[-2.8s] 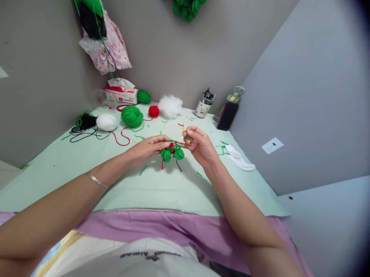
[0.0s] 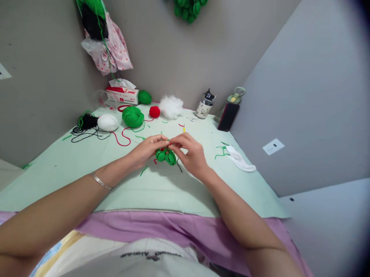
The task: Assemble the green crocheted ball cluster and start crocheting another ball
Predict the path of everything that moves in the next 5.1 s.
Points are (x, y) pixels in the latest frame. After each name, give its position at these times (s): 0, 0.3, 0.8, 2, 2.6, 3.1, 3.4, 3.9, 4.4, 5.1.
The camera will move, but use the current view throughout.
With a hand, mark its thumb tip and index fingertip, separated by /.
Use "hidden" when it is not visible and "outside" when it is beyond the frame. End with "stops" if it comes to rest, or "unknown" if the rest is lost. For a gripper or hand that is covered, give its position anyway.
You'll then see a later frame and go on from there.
green crocheted ball cluster: (166, 156) (166, 158) (166, 161) (167, 155) (165, 146) (165, 148) (165, 149) (165, 149) (167, 152) (164, 156)
left hand: (173, 142)/(170, 146) (174, 144)/(171, 145) (175, 150)/(172, 149) (172, 144)/(173, 144) (168, 136)/(166, 136) (169, 138)/(167, 138) (171, 141)/(166, 140) (170, 139)/(166, 140) (172, 141)/(169, 142) (173, 146)/(171, 148)
right hand: (171, 145)/(168, 144) (169, 147)/(167, 148) (172, 145)/(169, 149) (183, 133)/(182, 133) (176, 144)/(172, 146) (176, 145)/(172, 148) (175, 145)/(171, 148) (172, 144)/(171, 145) (171, 144)/(173, 145) (175, 142)/(174, 142)

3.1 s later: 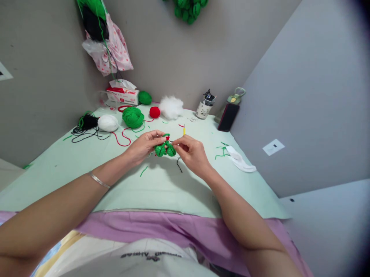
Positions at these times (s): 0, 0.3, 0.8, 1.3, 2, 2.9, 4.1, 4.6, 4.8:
green crocheted ball cluster: (165, 148) (165, 149) (165, 149) (167, 152) (164, 157) (166, 168) (162, 151) stops
left hand: (170, 138)/(167, 139) (171, 142)/(166, 141) (170, 140)/(166, 140) (172, 141)/(169, 142) (173, 147)/(171, 148) (179, 156)/(175, 158) (172, 142)/(168, 143) (169, 139)/(167, 139) (169, 140)/(167, 140)
right hand: (176, 145)/(172, 148) (175, 146)/(171, 148) (172, 145)/(171, 145) (171, 145)/(174, 146) (175, 142)/(174, 143) (181, 135)/(184, 139) (184, 134)/(183, 136) (176, 145)/(172, 147) (176, 145)/(173, 147)

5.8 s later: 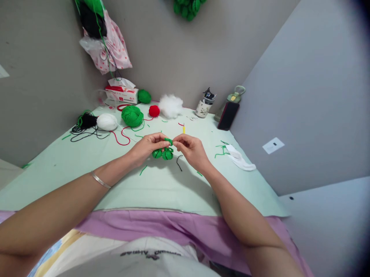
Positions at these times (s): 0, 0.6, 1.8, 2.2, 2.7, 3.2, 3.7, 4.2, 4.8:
green crocheted ball cluster: (164, 152) (162, 149) (165, 164) (165, 161) (167, 167) (163, 160) (162, 161) (162, 160) (161, 154)
orange thread snips: (178, 144) (178, 144) (178, 144) (178, 144) (178, 144) (180, 143) (191, 131) (178, 140) (178, 142)
left hand: (171, 143)/(169, 145) (170, 139)/(165, 141) (177, 157)/(176, 158) (177, 151)/(171, 155) (179, 160)/(173, 163) (175, 150)/(171, 154) (174, 149)/(173, 153) (173, 150)/(170, 154) (170, 143)/(168, 147)
right hand: (174, 143)/(173, 146) (179, 147)/(171, 143) (171, 148)/(172, 151) (179, 137)/(181, 140) (193, 127)/(194, 131) (182, 146)/(180, 144) (183, 140)/(180, 133) (177, 142)/(176, 145) (178, 141)/(178, 150)

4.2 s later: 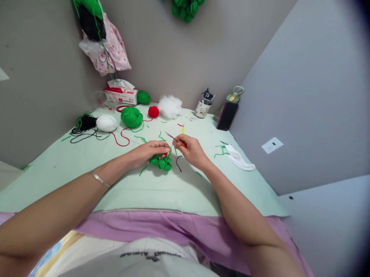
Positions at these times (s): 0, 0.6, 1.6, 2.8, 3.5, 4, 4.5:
green crocheted ball cluster: (161, 161) (160, 154) (161, 159) (165, 149) (166, 147) (181, 147) (190, 138)
orange thread snips: (177, 140) (176, 142) (173, 146) (176, 153) stops
short red yarn scrap: hidden hidden hidden hidden (156, 157) (161, 147) (166, 138)
left hand: (172, 150)/(170, 154) (169, 144)/(167, 147) (171, 148)/(168, 152) (166, 137)/(164, 139) (166, 136)/(163, 138) (176, 158)/(180, 159) (165, 136)/(168, 140)
right hand: (176, 142)/(175, 146) (177, 141)/(177, 150) (172, 146)/(176, 153) (176, 140)/(169, 142) (173, 143)/(171, 145) (188, 130)/(188, 134) (199, 123)/(196, 126)

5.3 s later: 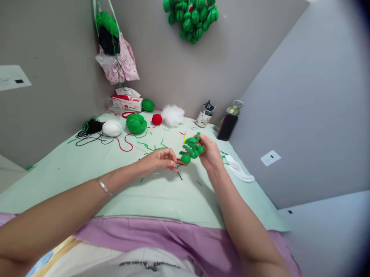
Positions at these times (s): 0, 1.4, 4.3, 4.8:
green crocheted ball cluster: (192, 148) (186, 148) outside hidden
short red yarn scrap: (175, 165) (163, 171) stops
left hand: (179, 163)/(176, 162) (173, 149)/(177, 148) outside (177, 136)/(179, 126)
right hand: (199, 134)/(197, 137) (198, 135)/(196, 137) (190, 141)/(186, 144) (203, 151)/(198, 152)

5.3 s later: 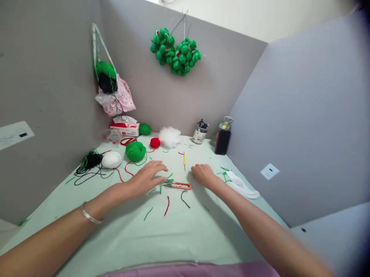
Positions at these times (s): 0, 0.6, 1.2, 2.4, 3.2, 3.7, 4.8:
orange thread snips: (178, 185) (178, 185) (178, 185) (178, 185) (186, 180) (152, 216) (141, 183)
white yarn strand: hidden (139, 178) (140, 173) (136, 168) (140, 159) (142, 154) (100, 150)
left hand: (167, 178)/(169, 173) (145, 152)/(147, 149) (143, 136)/(143, 139) (133, 127)/(134, 130) unknown
right hand: (197, 172)/(195, 174) (164, 151)/(160, 151) (143, 135)/(145, 137) (146, 110)/(144, 113) (191, 181)/(187, 184) (161, 224)/(157, 224) (145, 190)/(146, 187)

